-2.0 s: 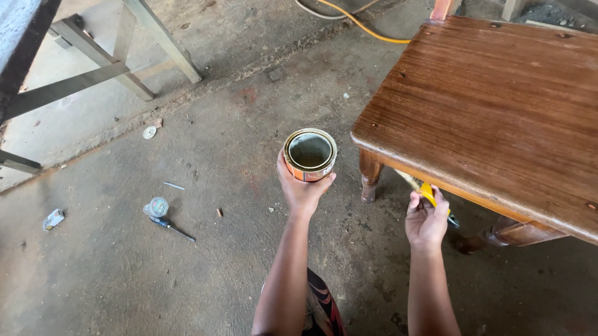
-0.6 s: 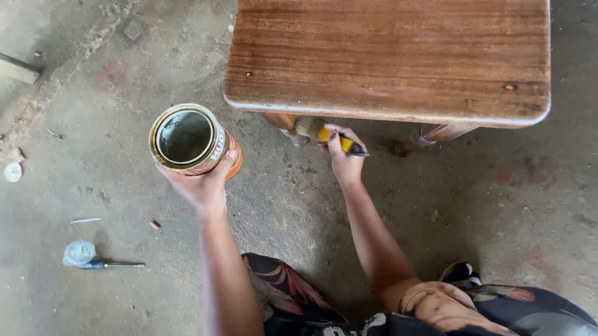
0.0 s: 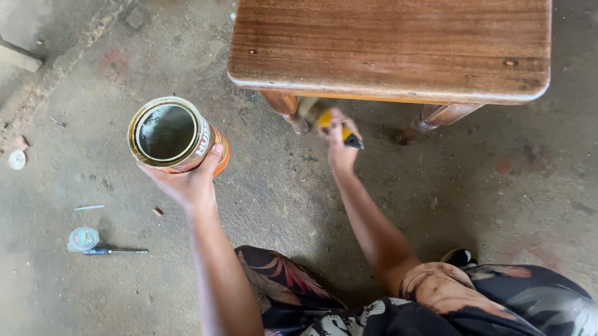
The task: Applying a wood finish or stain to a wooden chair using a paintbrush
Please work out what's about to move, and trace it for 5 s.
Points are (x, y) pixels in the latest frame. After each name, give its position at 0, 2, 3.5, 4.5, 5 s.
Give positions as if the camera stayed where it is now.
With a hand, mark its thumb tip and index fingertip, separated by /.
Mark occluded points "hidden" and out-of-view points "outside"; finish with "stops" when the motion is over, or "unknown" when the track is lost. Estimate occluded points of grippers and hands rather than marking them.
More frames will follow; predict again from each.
orange and brown can of wood finish: (178, 137) (163, 127) (194, 132) (192, 166) (192, 172)
yellow-handled paintbrush: (327, 120) (294, 137) (436, 151) (472, 142) (442, 141)
left hand: (220, 140)/(148, 133) (208, 135)/(133, 134) (226, 145)/(168, 128) (226, 180)/(193, 164) (224, 182)/(179, 171)
right hand: (336, 118)/(332, 120) (302, 140)/(288, 137) (433, 161)/(429, 155) (456, 151)/(459, 145) (438, 153)/(426, 155)

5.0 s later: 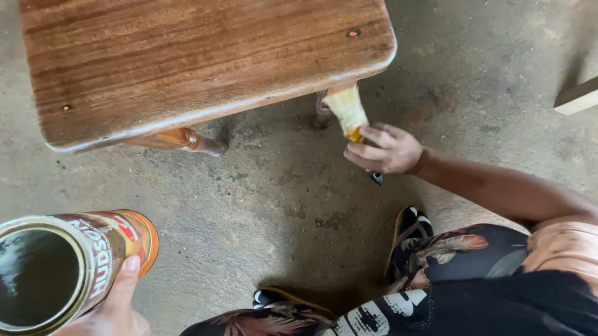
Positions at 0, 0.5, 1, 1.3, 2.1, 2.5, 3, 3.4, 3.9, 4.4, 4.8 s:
orange and brown can of wood finish: (67, 269) (69, 265) (65, 271) (68, 269) (66, 266) (59, 268) (61, 287) (63, 281) (63, 279) (74, 271) (67, 275)
yellow-handled paintbrush: (355, 131) (351, 136) (337, 147) (352, 137) (270, 121) (288, 97) (326, 134) (310, 128) (330, 136) (392, 92) (353, 111)
left hand: (123, 259)/(44, 278) (123, 265)/(45, 273) (126, 264)/(45, 276) (124, 262)/(44, 279) (136, 264)/(16, 279) (130, 271)/(2, 286) (122, 278)/(16, 302) (131, 274)/(20, 295) (127, 274)/(38, 285) (137, 269)/(25, 288) (134, 268)/(16, 291)
right hand: (355, 142)/(344, 150) (346, 145)/(346, 150) (348, 148)/(337, 152) (352, 148)/(342, 146) (273, 127)/(266, 120) (286, 114)/(279, 101) (299, 136)/(302, 138) (296, 130)/(296, 131) (326, 140)/(320, 138) (397, 80)/(399, 79) (376, 51)/(375, 38)

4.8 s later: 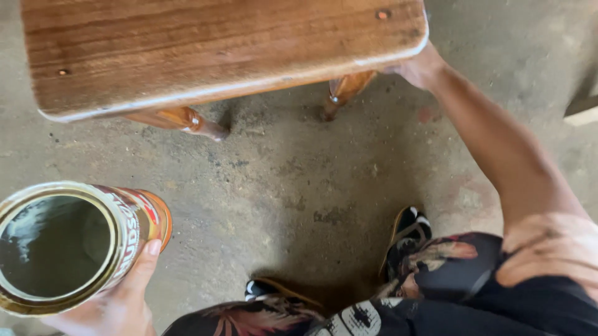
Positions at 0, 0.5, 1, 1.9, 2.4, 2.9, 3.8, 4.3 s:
orange and brown can of wood finish: (77, 245) (64, 207) (43, 228) (59, 237) (72, 237) (80, 233) (89, 234) (91, 234)
yellow-handled paintbrush: (368, 105) (306, 130) (335, 74) (311, 102) (308, 140) (324, 131) (338, 135) (353, 139)
left hand: (143, 244)/(25, 256) (145, 223)/(30, 210) (125, 238)/(10, 230) (128, 247)/(9, 244) (139, 247)/(14, 250) (142, 244)/(31, 242) (147, 247)/(39, 239) (145, 248)/(36, 252)
right hand: (396, 47)/(395, 34) (300, 140)/(279, 146) (312, 80)/(303, 65) (303, 123)/(291, 117) (296, 155)/(284, 161) (344, 133)/(322, 127) (352, 145)/(341, 143) (364, 145)/(357, 145)

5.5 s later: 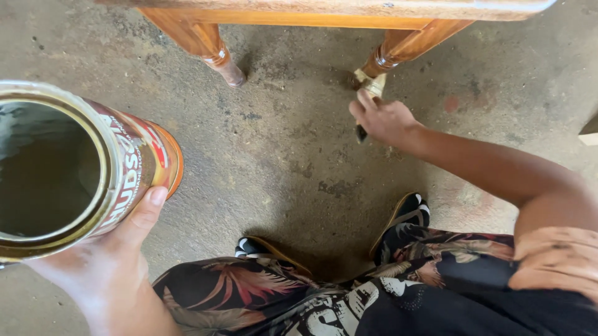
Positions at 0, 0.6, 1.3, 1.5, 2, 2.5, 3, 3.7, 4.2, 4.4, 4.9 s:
orange and brown can of wood finish: (79, 168) (57, 146) (54, 159) (57, 159) (66, 159) (68, 156) (67, 155) (62, 163) stops
yellow-handled paintbrush: (366, 103) (317, 95) (264, 88) (268, 70) (264, 85) (258, 80) (254, 85) (261, 89) (262, 76) (251, 96) (266, 76)
left hand: (144, 196)/(12, 176) (151, 176)/(17, 141) (143, 186)/(8, 153) (139, 182)/(20, 149) (140, 182)/(21, 146) (142, 181)/(16, 145) (145, 186)/(22, 150) (140, 190)/(16, 157) (136, 192)/(11, 160) (137, 191)/(7, 159) (136, 189)/(1, 158)
right hand: (361, 112)/(364, 108) (314, 108)/(323, 105) (271, 83)/(274, 88) (282, 70)/(281, 77) (266, 79)/(272, 82) (259, 76)/(267, 79) (254, 86)/(260, 87) (263, 85)/(268, 88) (261, 71)/(268, 76) (252, 89)/(256, 87) (266, 72)/(268, 75)

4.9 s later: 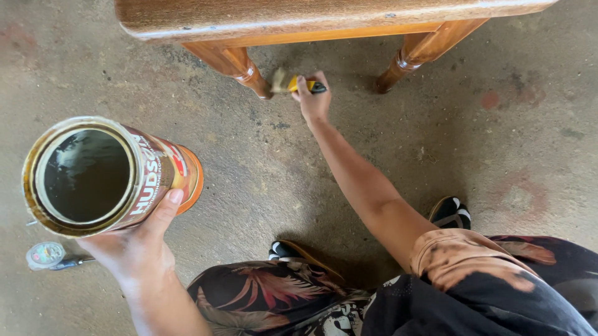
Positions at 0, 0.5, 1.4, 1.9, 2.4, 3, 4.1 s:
orange and brown can of wood finish: (110, 177) (111, 176) (108, 173) (107, 176) (112, 174) (115, 173) (148, 141)
yellow-handled paintbrush: (296, 85) (287, 90) (285, 107) (282, 100) (306, 91) (251, 118) (167, 121)
left hand: (169, 196)/(69, 174) (169, 196)/(74, 173) (172, 195)/(79, 170) (170, 196)/(75, 172) (175, 195)/(79, 172) (174, 193)/(79, 168) (209, 179)/(126, 136)
right hand: (296, 81)/(298, 83) (286, 93)/(291, 93) (288, 105)/(292, 106) (285, 98)/(291, 101) (305, 100)/(314, 103) (249, 130)/(239, 120) (331, 83)/(320, 90)

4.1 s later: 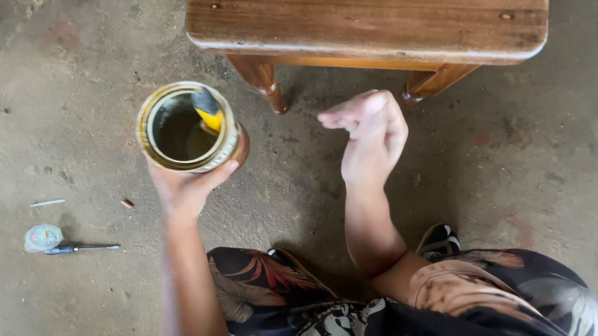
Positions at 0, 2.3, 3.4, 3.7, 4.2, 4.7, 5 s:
orange and brown can of wood finish: (191, 128) (332, 151) (314, 150) (313, 146) (307, 147) (315, 152) (314, 153)
yellow-handled paintbrush: (209, 114) (355, 156) (350, 135) (349, 122) (365, 128) (375, 132) (383, 133)
left hand: (233, 169)/(174, 120) (344, 169)/(319, 120) (324, 177)/(300, 120) (317, 176)/(293, 119) (318, 172)/(287, 119) (317, 179)/(301, 123) (314, 179)/(303, 122)
right hand: (356, 101)/(347, 105) (392, 181)/(383, 160) (363, 118)/(353, 121) (372, 105)/(364, 107) (369, 123)/(379, 116) (376, 133)/(386, 126) (384, 130)/(392, 130)

